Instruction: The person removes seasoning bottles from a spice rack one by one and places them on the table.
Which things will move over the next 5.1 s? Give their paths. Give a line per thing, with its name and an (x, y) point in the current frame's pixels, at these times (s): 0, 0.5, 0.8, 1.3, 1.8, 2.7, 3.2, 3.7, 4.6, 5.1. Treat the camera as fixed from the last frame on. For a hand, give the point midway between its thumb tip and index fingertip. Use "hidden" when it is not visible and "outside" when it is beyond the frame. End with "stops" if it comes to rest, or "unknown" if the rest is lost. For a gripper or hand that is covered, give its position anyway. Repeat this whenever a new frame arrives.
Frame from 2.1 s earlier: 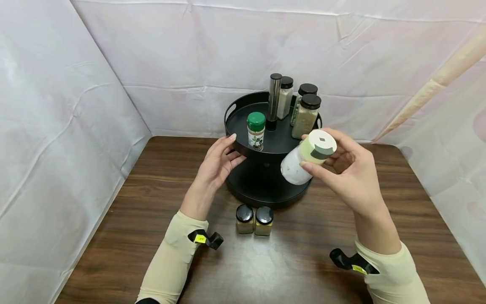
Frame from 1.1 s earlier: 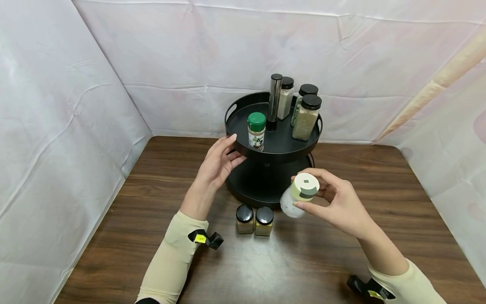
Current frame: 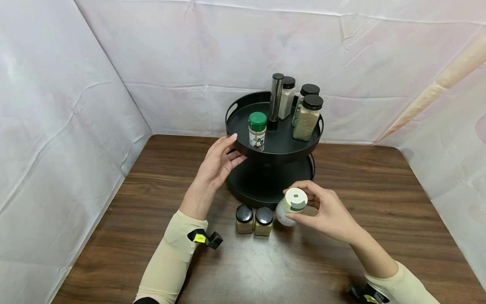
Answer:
white seasoning bottle with pale green cap: (291, 208) (289, 211) (288, 212) (286, 214) stops
right hand: (289, 206) (285, 209) (283, 211) (281, 213) stops

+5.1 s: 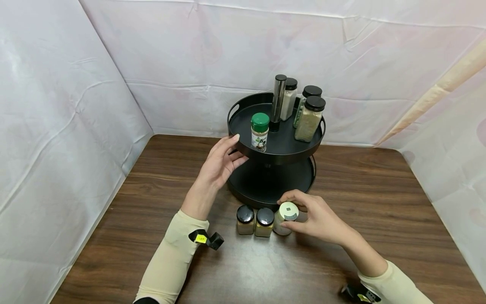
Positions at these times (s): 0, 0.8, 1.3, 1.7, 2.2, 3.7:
right hand: (280, 216) (285, 208) (291, 201) (294, 193) (292, 184) (278, 137)

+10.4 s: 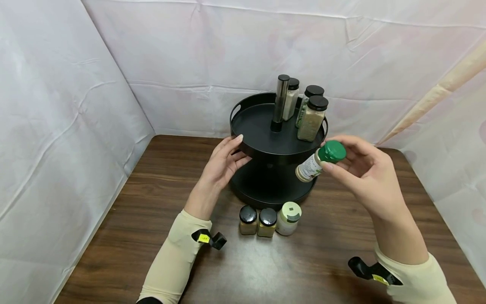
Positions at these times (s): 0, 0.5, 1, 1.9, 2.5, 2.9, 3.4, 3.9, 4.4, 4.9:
small spice bottle with dark green cap: (320, 161) (324, 169) (322, 176) (318, 196) (313, 202) (312, 206) (310, 210) (310, 212) stops
right hand: (328, 156) (332, 164) (330, 172) (320, 196) (313, 202) (312, 204) (311, 208) (311, 212) stops

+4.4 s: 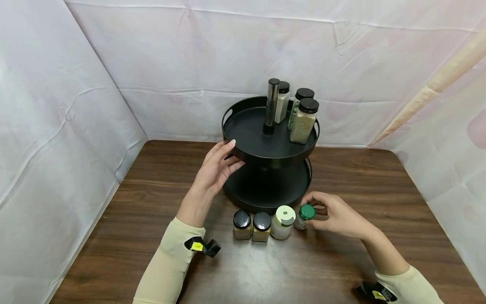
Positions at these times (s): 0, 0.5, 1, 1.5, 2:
left hand: (233, 141) (233, 140) (232, 140) (234, 144) (249, 148)
right hand: (304, 217) (305, 217) (307, 212) (319, 200) (319, 197)

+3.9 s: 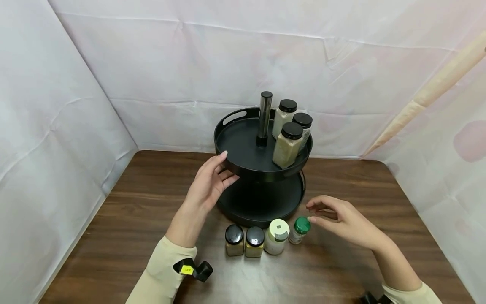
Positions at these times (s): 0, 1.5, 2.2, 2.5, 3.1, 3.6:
left hand: (225, 156) (232, 158) (232, 158) (231, 158) (231, 158) (236, 160)

